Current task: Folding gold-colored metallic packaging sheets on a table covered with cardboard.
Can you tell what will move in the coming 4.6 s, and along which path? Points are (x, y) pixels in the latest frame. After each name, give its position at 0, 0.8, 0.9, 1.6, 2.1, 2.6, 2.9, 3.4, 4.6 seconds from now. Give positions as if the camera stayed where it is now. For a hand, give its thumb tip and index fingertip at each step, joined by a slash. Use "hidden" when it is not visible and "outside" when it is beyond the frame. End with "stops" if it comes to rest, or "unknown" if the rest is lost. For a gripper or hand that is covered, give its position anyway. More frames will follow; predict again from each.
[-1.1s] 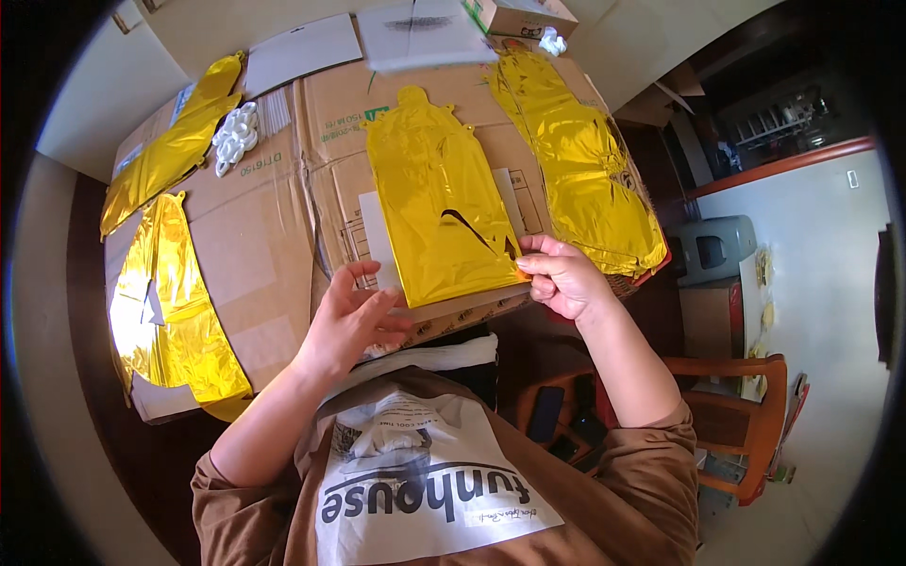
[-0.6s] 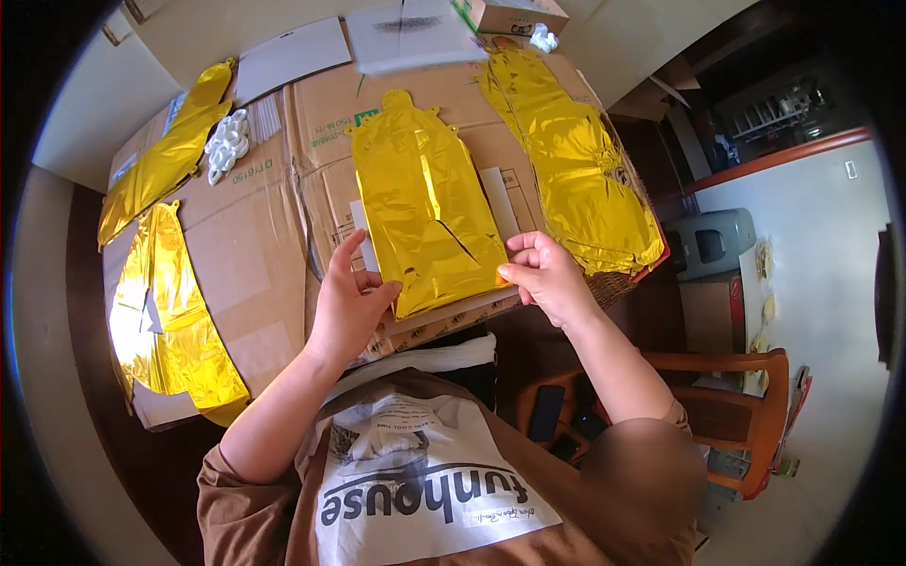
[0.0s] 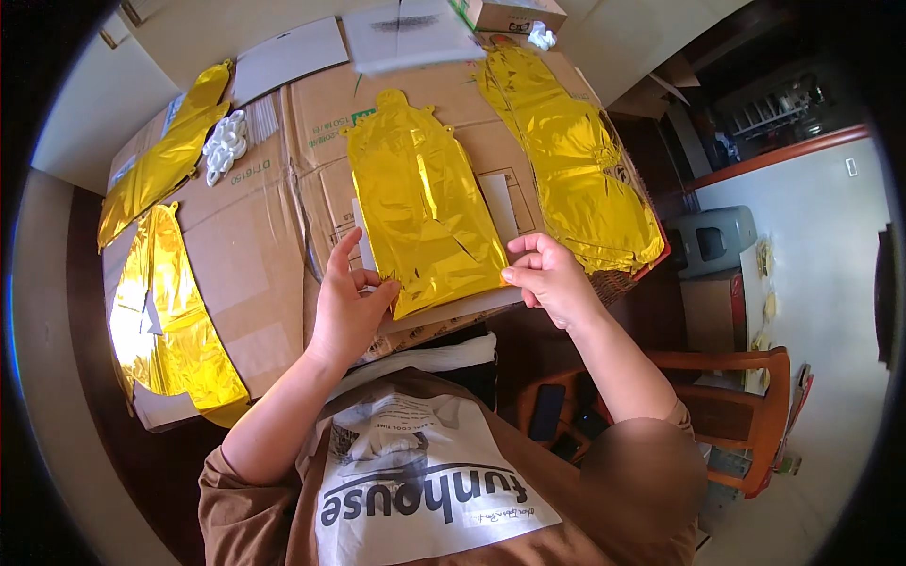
left hand: (394, 284)/(357, 236) (434, 285)/(449, 262) (473, 285)/(495, 268) (483, 280)/(500, 262) (482, 282)/(501, 262) (481, 283)/(500, 265) (484, 278)/(500, 256) (475, 207)/(493, 190) (395, 299)/(404, 241)
right hand: (503, 271)/(508, 251) (505, 274)/(515, 259) (505, 273)/(515, 258) (519, 289)/(514, 268) (519, 323)/(508, 292) (510, 318)/(504, 276) (511, 317)/(504, 278) (515, 321)/(504, 278) (514, 312)/(505, 276)

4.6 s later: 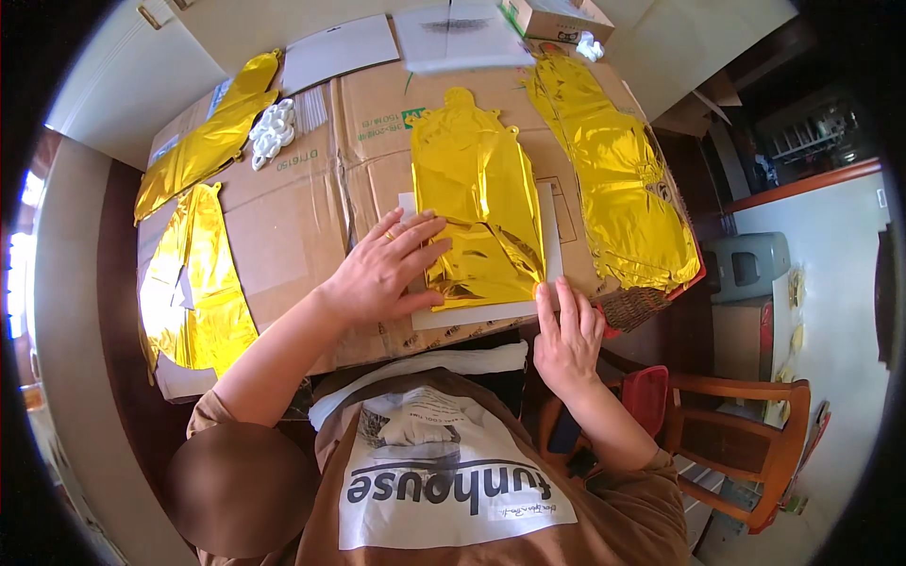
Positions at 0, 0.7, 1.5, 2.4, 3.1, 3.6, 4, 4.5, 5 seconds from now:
folded gold foil sheet: (476, 207) (484, 200) (472, 203) (477, 201) (461, 231) (469, 243) (469, 233) stops
white backing card: (408, 207) (408, 207) (408, 207) (408, 207) (397, 298) (406, 306) (413, 296) stops
left hand: (433, 298)/(448, 241) (470, 280)/(478, 261) (452, 279)/(448, 226) (434, 297)/(446, 212) (393, 374)/(384, 359) (419, 360)/(434, 368) (323, 431)/(323, 433) (338, 455)/(337, 459) (338, 449)/(338, 454)
right hand: (549, 321)/(543, 285) (546, 325)/(545, 287) (501, 268)/(525, 208) (500, 271)/(529, 205) (500, 304)/(515, 233) (558, 310)/(570, 301) (536, 398)/(536, 407) (521, 385)/(518, 393) (533, 385)/(530, 388)

